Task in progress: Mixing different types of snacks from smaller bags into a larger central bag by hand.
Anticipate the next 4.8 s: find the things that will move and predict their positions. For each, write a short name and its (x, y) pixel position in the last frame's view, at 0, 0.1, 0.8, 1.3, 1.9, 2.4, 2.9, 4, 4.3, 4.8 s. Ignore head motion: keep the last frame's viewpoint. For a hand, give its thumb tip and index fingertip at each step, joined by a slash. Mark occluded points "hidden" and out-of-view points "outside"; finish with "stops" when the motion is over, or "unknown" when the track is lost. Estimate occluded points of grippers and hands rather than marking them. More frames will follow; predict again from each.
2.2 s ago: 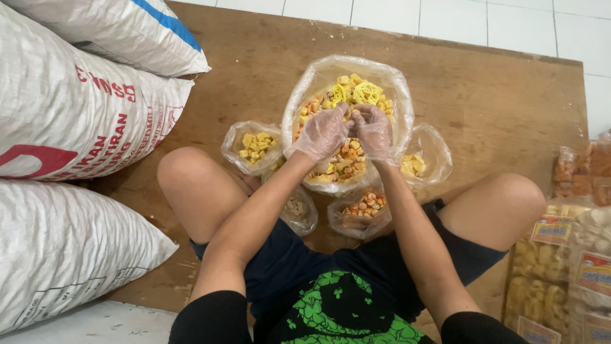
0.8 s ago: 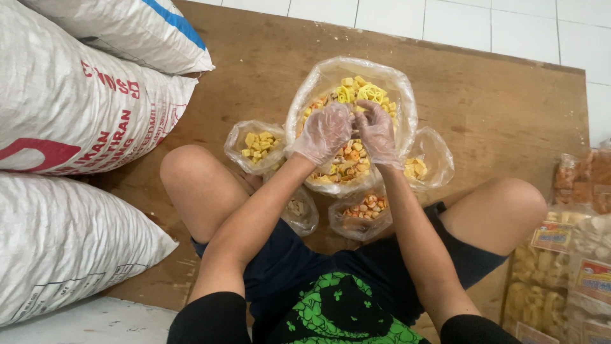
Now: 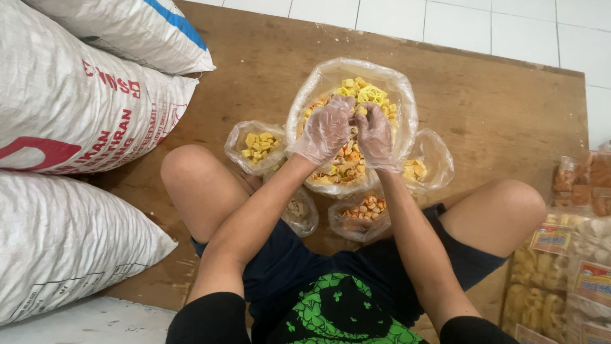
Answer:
yellow snack cube: (362, 111) (359, 111) (330, 119) (278, 119) (242, 119) hidden hidden hidden hidden hidden
yellow snack cube: hidden hidden (302, 114) (241, 117) hidden hidden hidden hidden hidden hidden
left hand: (350, 114)/(352, 103) (352, 111)/(353, 107) (305, 115)/(301, 115) (238, 120)/(242, 122) (228, 122)/(233, 122) (244, 118)/(248, 118) (311, 111)/(312, 115) (332, 134)/(329, 131) (346, 121)/(348, 113) (345, 121)/(350, 109)
right hand: (359, 112)/(355, 111) (356, 113)/(353, 109) (322, 121)/(328, 112) (270, 126)/(275, 111) (239, 124)/(241, 111) (257, 119)/(255, 107) (334, 122)/(334, 115) (346, 134)/(341, 129) (355, 123)/(351, 115) (347, 118)/(344, 106)

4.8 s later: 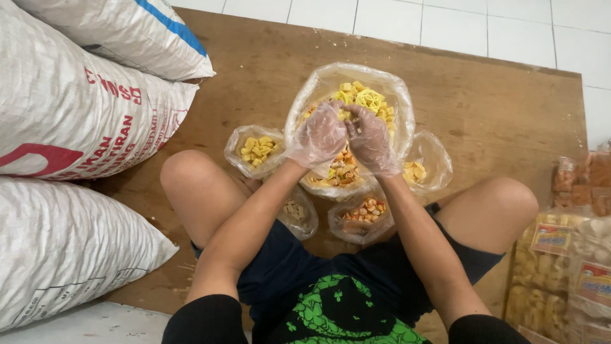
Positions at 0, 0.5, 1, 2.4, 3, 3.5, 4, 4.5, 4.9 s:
yellow snack cube: hidden (341, 108) (331, 107) (236, 121) (234, 122) hidden hidden hidden hidden
yellow snack cube: hidden (348, 112) (345, 111) (253, 124) (248, 125) hidden hidden hidden hidden
left hand: (344, 123)/(349, 112) (354, 117)/(345, 107) (336, 117)/(330, 103) (227, 123)/(231, 127) (225, 124)/(228, 129) (241, 116)/(244, 120) (323, 123)/(321, 127) (340, 138)/(339, 138) (336, 140)/(335, 142)
right hand: (346, 120)/(342, 109) (340, 115)/(342, 107) (342, 112)/(340, 108) (252, 131)/(251, 119) (249, 130)/(247, 116) (261, 122)/(257, 110) (337, 117)/(336, 107) (354, 139)/(352, 130) (359, 151)/(356, 146)

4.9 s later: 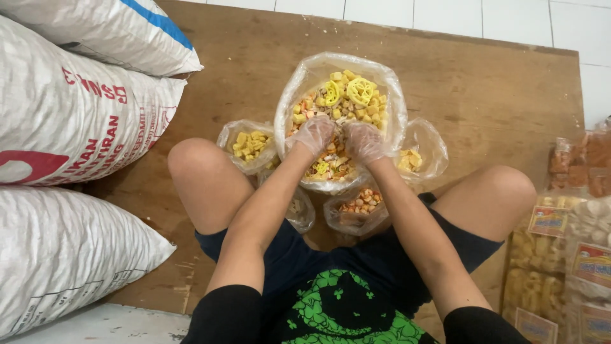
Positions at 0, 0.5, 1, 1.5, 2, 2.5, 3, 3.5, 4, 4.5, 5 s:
yellow snack cube: hidden hidden hidden hidden (298, 104) (248, 100) (227, 109) (232, 116) hidden hidden hidden
yellow snack cube: hidden hidden hidden hidden (334, 113) (281, 108) (245, 114) (236, 119) (232, 118) hidden hidden
left hand: (327, 132)/(325, 133) (328, 134)/(327, 135) (332, 130)/(331, 132) (333, 108)/(334, 113) (304, 119)/(294, 109) (241, 104)/(242, 107) (221, 114)/(221, 118) (222, 121)/(225, 124) (217, 121)/(222, 124) (215, 123)/(218, 123) (256, 105)/(259, 111)
right hand: (350, 143)/(347, 138) (349, 134)/(347, 137) (350, 126)/(347, 120) (341, 122)/(346, 114) (325, 121)/(336, 115) (274, 118)/(281, 106) (244, 122)/(243, 112) (236, 127)/(234, 116) (226, 124)/(226, 115) (234, 126)/(231, 111) (260, 116)/(256, 106)

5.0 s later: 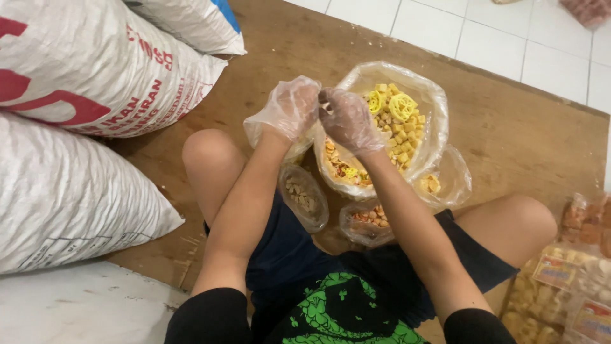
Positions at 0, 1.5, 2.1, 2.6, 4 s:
left hand: (313, 100)/(313, 106) (358, 155)/(353, 156) (357, 147)/(356, 151) (372, 156)/(369, 161) (409, 118)/(398, 118)
right hand: (313, 112)/(312, 101) (378, 163)/(377, 158) (381, 160)/(383, 157) (385, 162)/(386, 164) (411, 117)/(402, 110)

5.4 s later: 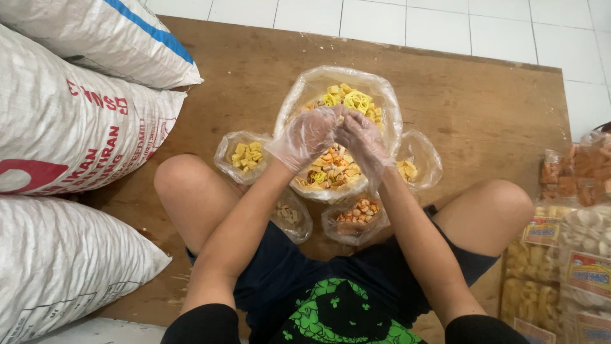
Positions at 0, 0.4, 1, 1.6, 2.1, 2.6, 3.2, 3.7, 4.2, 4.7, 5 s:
yellow snack cube: (340, 119) (330, 121) (280, 130) (228, 129) hidden hidden hidden hidden hidden hidden hidden
left hand: (326, 126)/(328, 134) (318, 129)/(318, 137) (263, 133)/(257, 132) (216, 132)/(219, 140) (223, 124)/(226, 132) (283, 110)/(280, 123) (321, 131)/(318, 133) (311, 132)/(307, 130) (317, 131)/(317, 135) (325, 148)/(321, 149) (326, 134)/(325, 135)
right hand: (342, 121)/(339, 113) (333, 125)/(331, 116) (282, 129)/(281, 119) (224, 131)/(228, 124) (235, 125)/(236, 118) (284, 112)/(289, 106) (349, 127)/(349, 120) (352, 133)/(354, 125) (348, 136)/(351, 122) (339, 143)/(342, 140) (339, 130)/(335, 122)

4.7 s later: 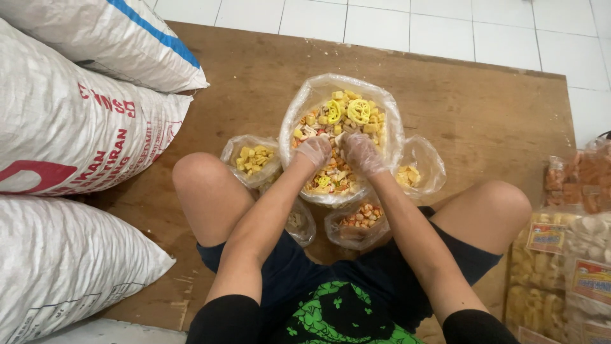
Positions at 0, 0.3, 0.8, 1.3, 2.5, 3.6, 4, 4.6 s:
yellow snack cube: hidden (348, 133) (352, 123) (346, 119) (355, 118) (299, 123) (254, 127) (240, 131)
yellow snack cube: hidden hidden hidden hidden hidden (270, 114) (238, 130) hidden
left hand: (327, 154)/(324, 155) (328, 141)/(327, 141) (344, 125)/(345, 121) (344, 127)/(344, 112) (351, 117)/(343, 108) (274, 120)/(267, 118) (232, 131)/(234, 132) (222, 136)/(227, 138)
right hand: (341, 150)/(344, 147) (341, 137)/(337, 129) (353, 132)/(346, 112) (348, 125)/(348, 112) (350, 120)/(349, 110) (288, 135)/(291, 119) (251, 135)/(248, 121) (237, 141)/(235, 127)

